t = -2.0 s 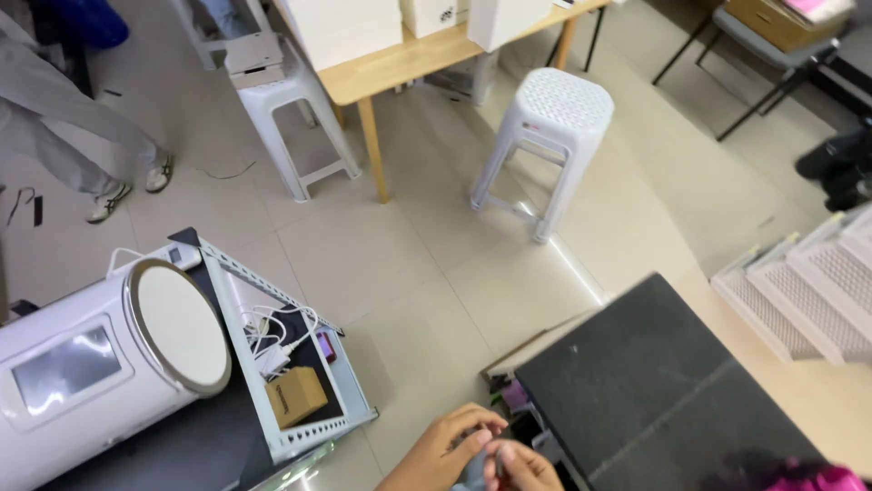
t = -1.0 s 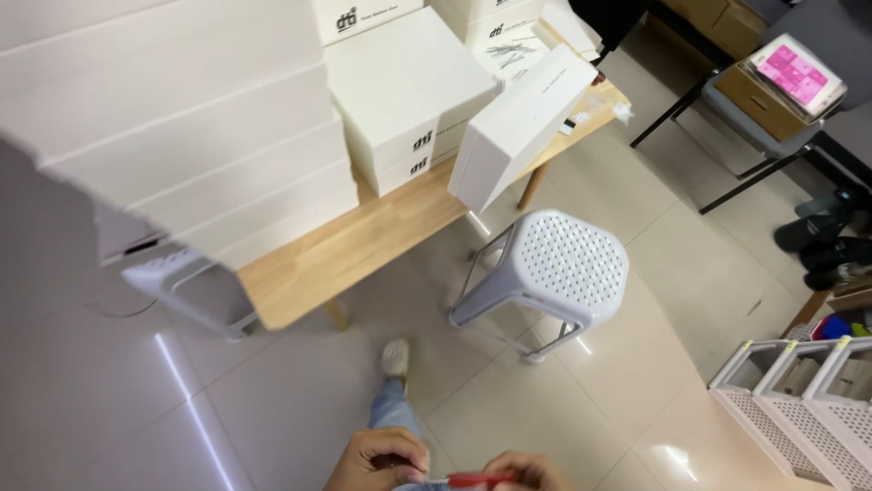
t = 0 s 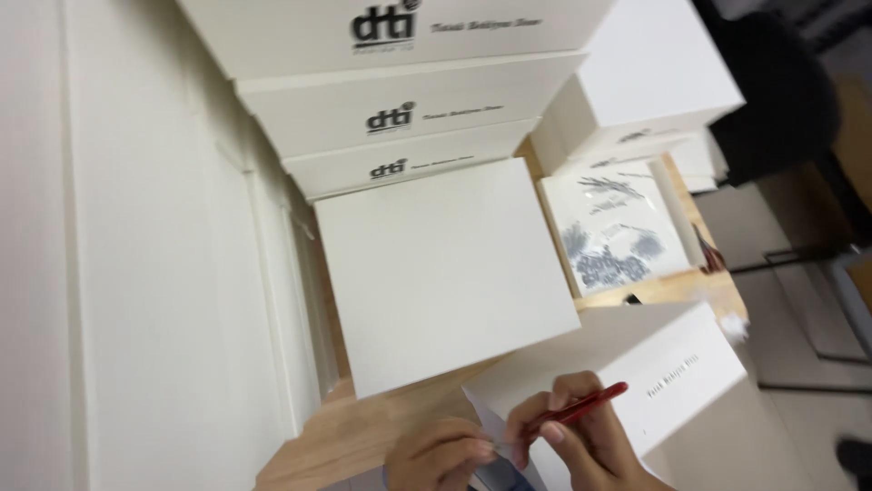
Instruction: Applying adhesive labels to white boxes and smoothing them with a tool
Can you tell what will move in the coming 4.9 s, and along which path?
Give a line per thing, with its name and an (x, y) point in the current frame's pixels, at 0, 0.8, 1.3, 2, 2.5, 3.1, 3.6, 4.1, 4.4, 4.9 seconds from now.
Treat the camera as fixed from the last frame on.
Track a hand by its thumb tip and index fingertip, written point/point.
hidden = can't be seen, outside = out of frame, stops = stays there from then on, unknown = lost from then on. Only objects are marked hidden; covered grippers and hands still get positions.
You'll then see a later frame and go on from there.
red curved-tip tweezers: (565, 413) (770, 384) (698, 414) (690, 425) stops
white lidded box with text label and leftover letters: (640, 396) (640, 396) (628, 385) (609, 383) stops
left hand: (481, 453)/(490, 451) (429, 301)/(429, 308) (674, 475)/(610, 374) (631, 437)/(591, 367) (636, 435)/(593, 368) (636, 444)/(595, 369) (635, 445)/(596, 369) (636, 442)/(595, 369) (633, 421)/(594, 369) (626, 409)/(594, 370)
right hand: (551, 425)/(557, 416) (741, 407)/(756, 383) (698, 423)/(713, 408) (692, 438)/(684, 416) (691, 439)/(687, 419) (690, 435)/(687, 417) (693, 435)/(688, 417) (695, 437)/(689, 420) stops

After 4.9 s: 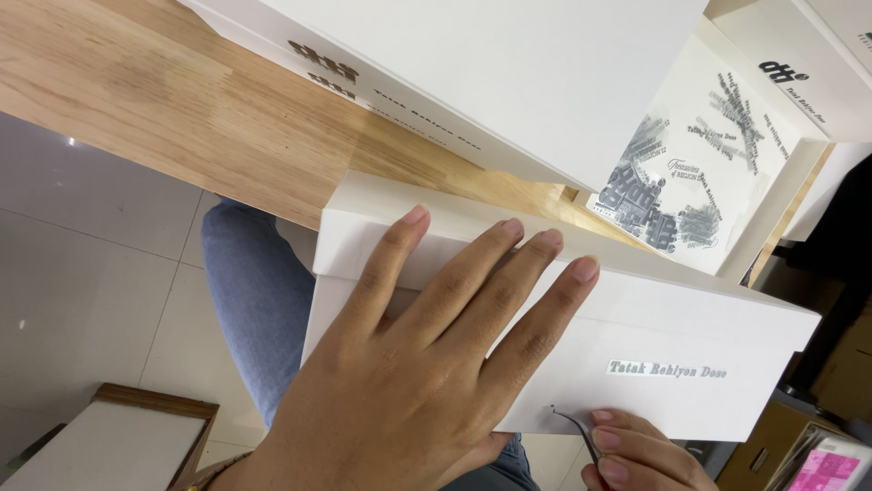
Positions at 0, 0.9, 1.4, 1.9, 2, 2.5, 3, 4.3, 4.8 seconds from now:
red curved-tip tweezers: (593, 453) (593, 455) (594, 454) (596, 456) (596, 455) (597, 454) (598, 455) outside outside
left hand: (553, 378)/(586, 263) (515, 409)/(587, 264) (508, 410)/(587, 266) (507, 429)/(583, 262) (512, 423)/(585, 262) (522, 412)/(587, 264) (517, 414)/(585, 265) outside (129, 420)/(163, 426)
right hand: (587, 480)/(608, 460) (585, 472)/(609, 450) (584, 468)/(606, 449) (586, 471)/(608, 453) (585, 470)/(609, 452) (584, 466)/(608, 448) (585, 470)/(608, 453) outside (618, 476)/(652, 471)

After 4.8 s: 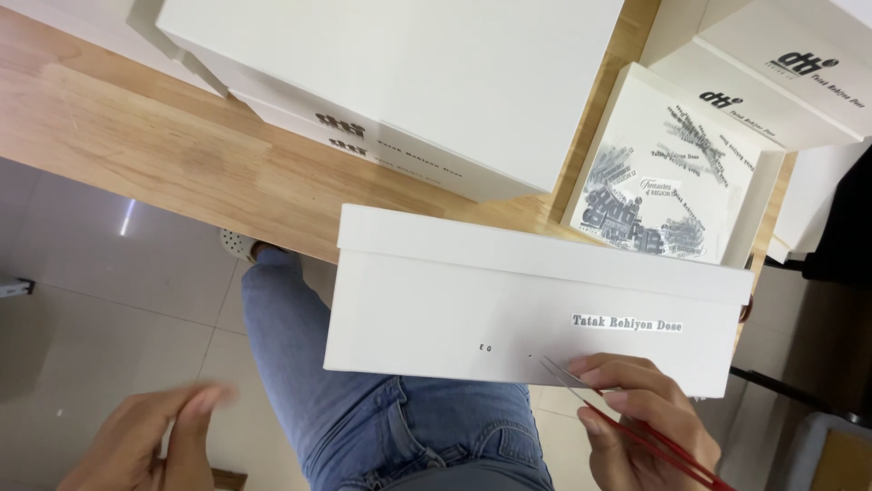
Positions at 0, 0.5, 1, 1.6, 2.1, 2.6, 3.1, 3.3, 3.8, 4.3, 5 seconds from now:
red curved-tip tweezers: (640, 430) (586, 414) (575, 415) (571, 414) (567, 414) (565, 417) (560, 416) (560, 417) (562, 420) stops
left hand: (204, 383)/(226, 393) (204, 349)/(195, 323) (211, 342)/(202, 314) (229, 336)/(220, 313) (477, 430)/(427, 322) (539, 347)/(502, 243) (544, 360)/(499, 241) stops
right hand: (586, 409)/(612, 399) (565, 409)/(590, 404) (566, 421)/(582, 411) (561, 423)/(579, 414) (556, 424)/(576, 417) (558, 426)/(570, 424) (559, 429)/(563, 427) (559, 431)/(563, 421) (560, 431)/(565, 415) (560, 431)/(564, 416) (556, 431)/(566, 409)

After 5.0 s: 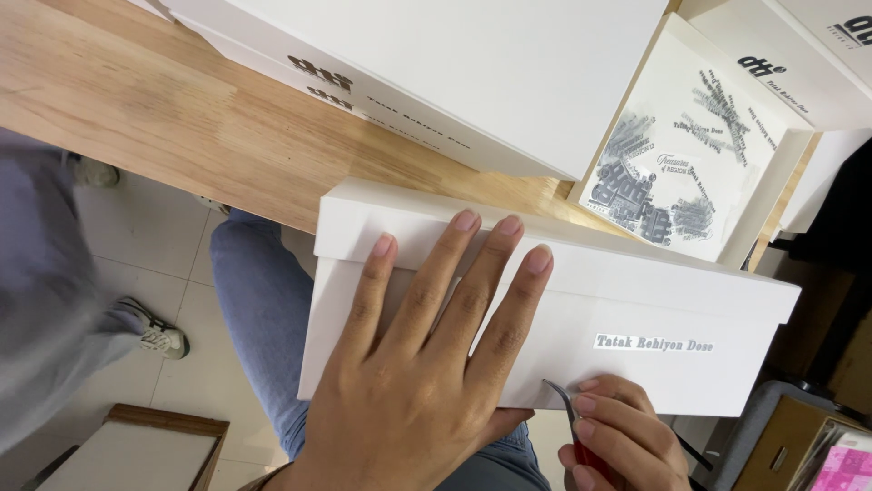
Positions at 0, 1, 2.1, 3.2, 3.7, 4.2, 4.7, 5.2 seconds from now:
red curved-tip tweezers: (578, 445) (575, 443) (578, 444) (751, 464) (747, 461) (737, 458) stops
white lidded box with text label and leftover letters: (546, 303) (542, 302) (540, 302) (554, 313) (563, 308) (569, 305) (573, 301) (577, 300)
left hand: (584, 395)/(543, 253) (582, 402)/(539, 250) (579, 389)/(538, 249) (554, 376)/(541, 402) (551, 367)/(540, 387) (519, 359)/(542, 384) (540, 361)/(528, 411) (526, 353)/(523, 405)
right hand: (572, 451)/(585, 430) (572, 454)/(581, 425) (568, 451)/(580, 455) outside/(781, 465) outside/(787, 473) outside/(778, 471) outside/(777, 471) outside/(777, 471)

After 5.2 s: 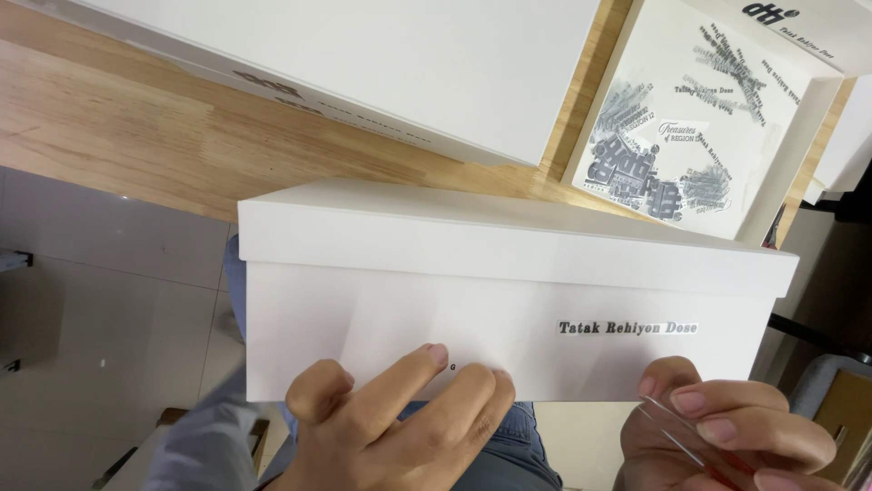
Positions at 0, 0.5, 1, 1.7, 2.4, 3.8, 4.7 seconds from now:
red curved-tip tweezers: (715, 454) (717, 455) (715, 457) (795, 490) (850, 417) outside outside
white lidded box with text label and leftover letters: (511, 296) (515, 298) (514, 297) (520, 338) (501, 310) hidden (542, 318)
left hand: (472, 353)/(465, 408) (468, 365)/(462, 424) (474, 345)/(458, 415) outside (416, 275)/(422, 258) unknown
right hand: outside/(758, 467) outside/(759, 465) (719, 490)/(757, 464) outside/(806, 465) (748, 373)/(783, 353) outside/(832, 484) (508, 474)/(513, 453)

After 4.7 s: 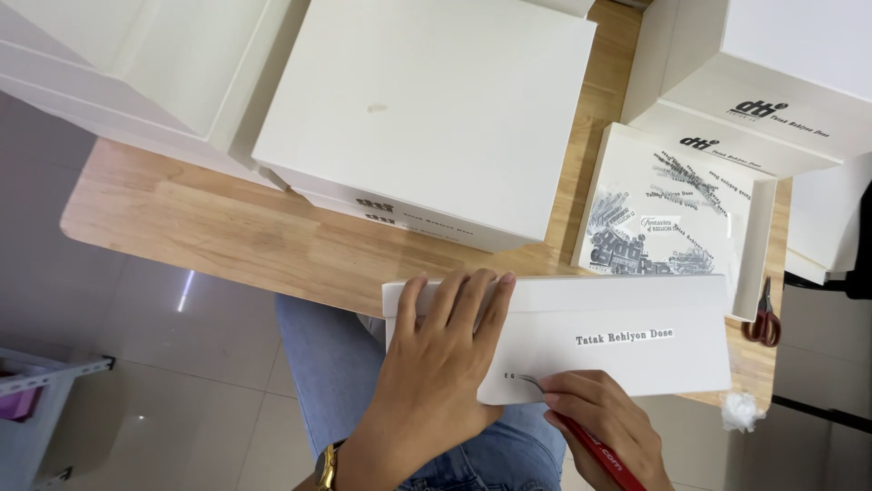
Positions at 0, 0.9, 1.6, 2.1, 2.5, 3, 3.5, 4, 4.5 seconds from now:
red curved-tip tweezers: (586, 436) (567, 423) (554, 415) (555, 412) (554, 412) (573, 427) (558, 426) (548, 425) (538, 427)
white lidded box with text label and leftover letters: (559, 337) (541, 319) stops
left hand: (500, 386)/(505, 280) (482, 369)/(497, 269) (481, 365)/(499, 271) (480, 360)/(500, 271) (482, 361)/(500, 269) (491, 342)/(499, 268) (495, 317)/(501, 269) (496, 313)/(501, 269) (497, 308)/(502, 267)
right hand: (545, 417)/(546, 402) (560, 431)/(559, 410) (556, 422)/(548, 409) (560, 419)/(550, 408) (559, 418)/(550, 408) (571, 436)/(575, 416) (557, 443)/(559, 428) (539, 435)/(543, 433) (532, 436)/(526, 428)

